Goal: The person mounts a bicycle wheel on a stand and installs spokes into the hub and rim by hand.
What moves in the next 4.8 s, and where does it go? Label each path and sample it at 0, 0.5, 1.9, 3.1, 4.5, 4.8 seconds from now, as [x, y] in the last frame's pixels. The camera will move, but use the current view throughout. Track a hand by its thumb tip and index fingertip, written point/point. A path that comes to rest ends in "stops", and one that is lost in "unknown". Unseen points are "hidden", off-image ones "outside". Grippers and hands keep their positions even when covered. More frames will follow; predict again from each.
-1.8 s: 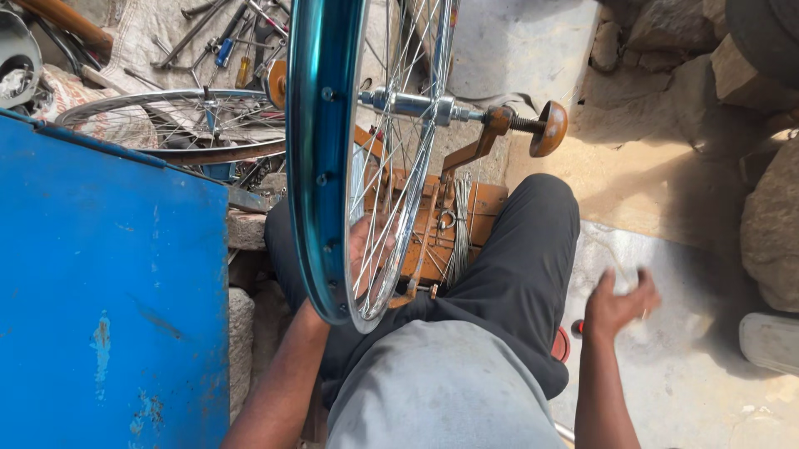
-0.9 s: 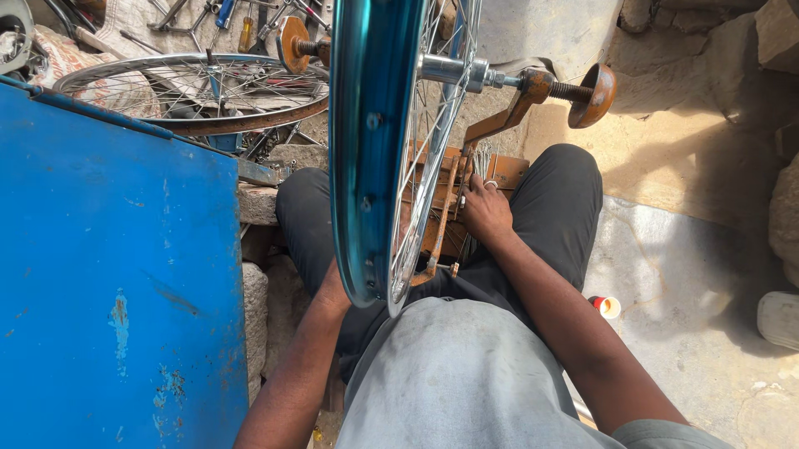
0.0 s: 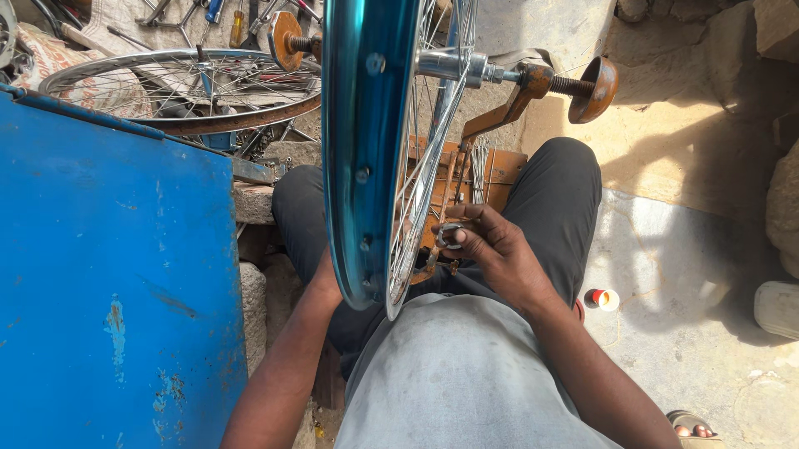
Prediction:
round metal spoke wrench: [448, 236] [443, 240] [438, 237] [437, 241] [411, 253] [415, 251]
left hand: [348, 227]/[384, 216] [400, 259]/[405, 230] [407, 250]/[414, 230] [380, 286]/[407, 250] [394, 241]/[397, 238] [396, 245]/[397, 241]
right hand: [456, 234]/[446, 217] [447, 237]/[439, 226] [446, 235]/[440, 219] [441, 241]/[434, 222] [411, 245]/[401, 237] [417, 244]/[412, 220]

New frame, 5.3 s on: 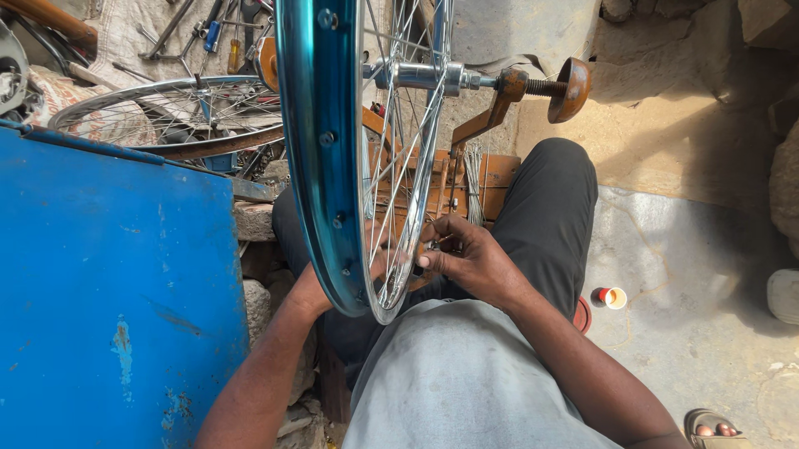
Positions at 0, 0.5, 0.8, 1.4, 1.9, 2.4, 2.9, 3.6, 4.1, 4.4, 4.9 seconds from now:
round metal spoke wrench: [421, 258] [425, 258] [426, 252] [426, 249] [422, 249] [419, 252] [404, 258] [412, 248] [409, 254] stops
left hand: [386, 270]/[402, 258] [385, 285]/[396, 263] [386, 282]/[404, 269] [386, 272]/[408, 257] [392, 264]/[393, 247] [392, 264]/[375, 245] [393, 243]/[394, 266] [391, 251]/[389, 238] [394, 248]/[396, 242] [394, 246]/[399, 246] [399, 251]/[398, 240]
right hand: [419, 261]/[425, 244] [429, 254]/[420, 244] [432, 249]/[423, 235] [433, 248]/[425, 233] [428, 250]/[421, 233] [424, 252]/[417, 237] [408, 253]/[404, 246] [418, 239]/[413, 233] [412, 244]/[407, 241] [410, 242]/[402, 237] [406, 255]/[402, 243]

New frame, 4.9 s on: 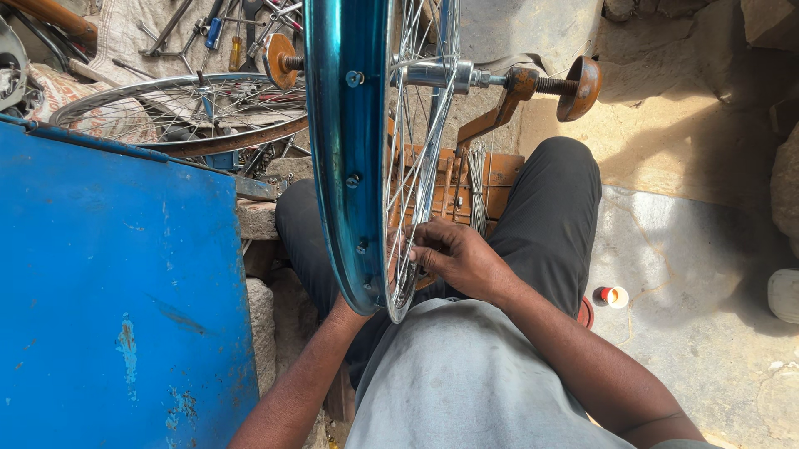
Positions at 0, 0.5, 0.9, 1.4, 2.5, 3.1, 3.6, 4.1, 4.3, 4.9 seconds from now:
round metal spoke wrench: [409, 254] [411, 255] [412, 253] [414, 244] [410, 253] [417, 245] [423, 239] [410, 260] [410, 262] [405, 275]
left hand: [402, 252]/[401, 241] [400, 242]/[394, 241] [394, 247]/[393, 227] [399, 243]/[395, 247] [391, 253]/[388, 246] [389, 257]/[389, 237] [388, 275]/[376, 253] [396, 307]/[389, 282] stops
right hand: [410, 256]/[406, 244] [409, 247]/[410, 243] [414, 252]/[417, 235] [416, 242]/[408, 238] [411, 253]/[418, 249] [408, 267]/[411, 243] [432, 232]/[425, 223] [417, 258]/[407, 244] [414, 259]/[407, 250] [407, 280]/[402, 264]

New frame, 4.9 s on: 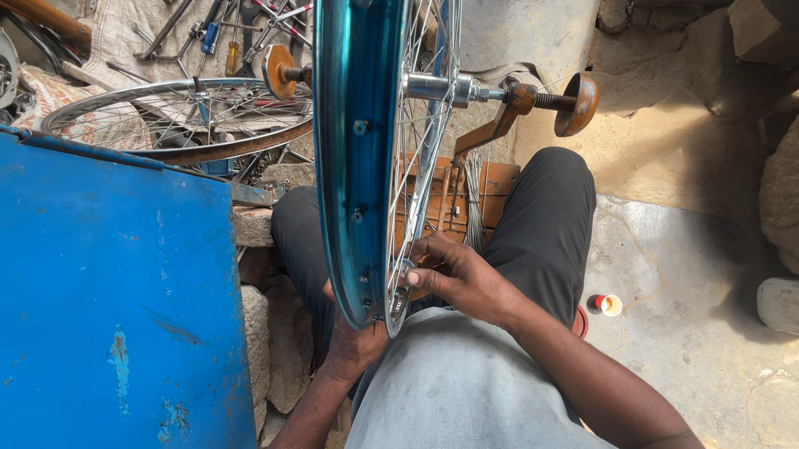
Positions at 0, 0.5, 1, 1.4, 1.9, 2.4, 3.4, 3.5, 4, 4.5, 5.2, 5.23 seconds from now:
round metal spoke wrench: [407, 274] [405, 270] [407, 266] [411, 263] [409, 265] [408, 270] [405, 263] [411, 252] [414, 255] [411, 261] [408, 269] [407, 269]
left hand: [393, 305]/[392, 280] [390, 302]/[384, 278] [390, 302]/[384, 278] [390, 299]/[386, 276] [387, 301]/[379, 277] [387, 300]/[376, 278] [393, 296]/[388, 279] [399, 302]/[388, 277] [396, 299]/[383, 275] [395, 302]/[390, 283] [396, 302]/[385, 279] [396, 303]/[383, 277]
right hand: [409, 280]/[403, 263] [418, 266]/[405, 251] [422, 259]/[411, 252] [424, 256]/[413, 235] [423, 257]/[415, 247] [412, 272]/[404, 263] [414, 257]/[404, 257] [422, 249]/[416, 247] [428, 256]/[416, 241] [421, 258]/[413, 248] [415, 264]/[398, 248] [416, 263]/[400, 248]

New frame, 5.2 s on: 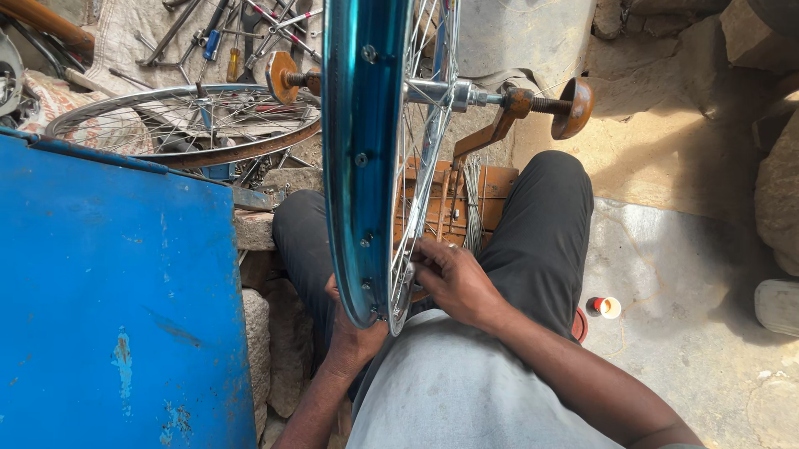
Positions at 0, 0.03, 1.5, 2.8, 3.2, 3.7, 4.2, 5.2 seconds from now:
right hand: [415, 267]/[397, 251] [416, 266]/[399, 251] [409, 272]/[398, 256] [415, 271]/[416, 253] [421, 259]/[412, 251] [426, 265]/[415, 248] [423, 281]/[415, 264] [417, 277]/[412, 258]

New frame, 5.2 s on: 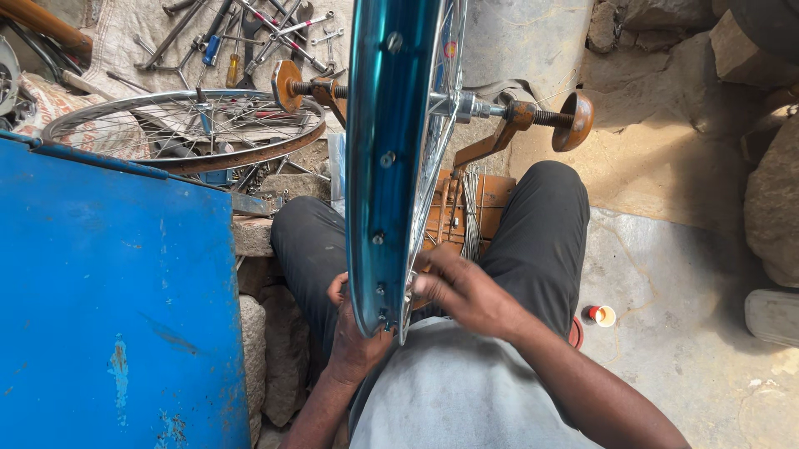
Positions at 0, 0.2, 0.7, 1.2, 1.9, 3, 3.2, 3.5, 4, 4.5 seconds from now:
blue-rimmed bicycle wheel: [401, 150] [404, 150] [402, 150] [397, 148] [397, 142] [357, 117] [353, 121] [374, 129] [382, 146] [381, 145]
round metal spoke wrench: [411, 287] [413, 283] [412, 283] [409, 278] [415, 275] [417, 298] [415, 299] [421, 305] hidden hidden
left hand: [396, 309]/[391, 295] [398, 314]/[389, 294] [396, 310]/[389, 292] [396, 307]/[389, 290] [400, 304]/[380, 280] [381, 274]/[363, 259] [382, 276]/[363, 260] [386, 275]/[367, 257] [393, 269]/[372, 248] [396, 271]/[373, 247]
right hand: [417, 284]/[412, 266] [412, 282]/[417, 278] [415, 284]/[417, 276] [415, 277]/[406, 271] [416, 271]/[410, 270] [424, 300]/[416, 280] [435, 308]/[413, 286] [429, 307]/[424, 285] [416, 317]/[411, 301] [413, 315]/[406, 302]

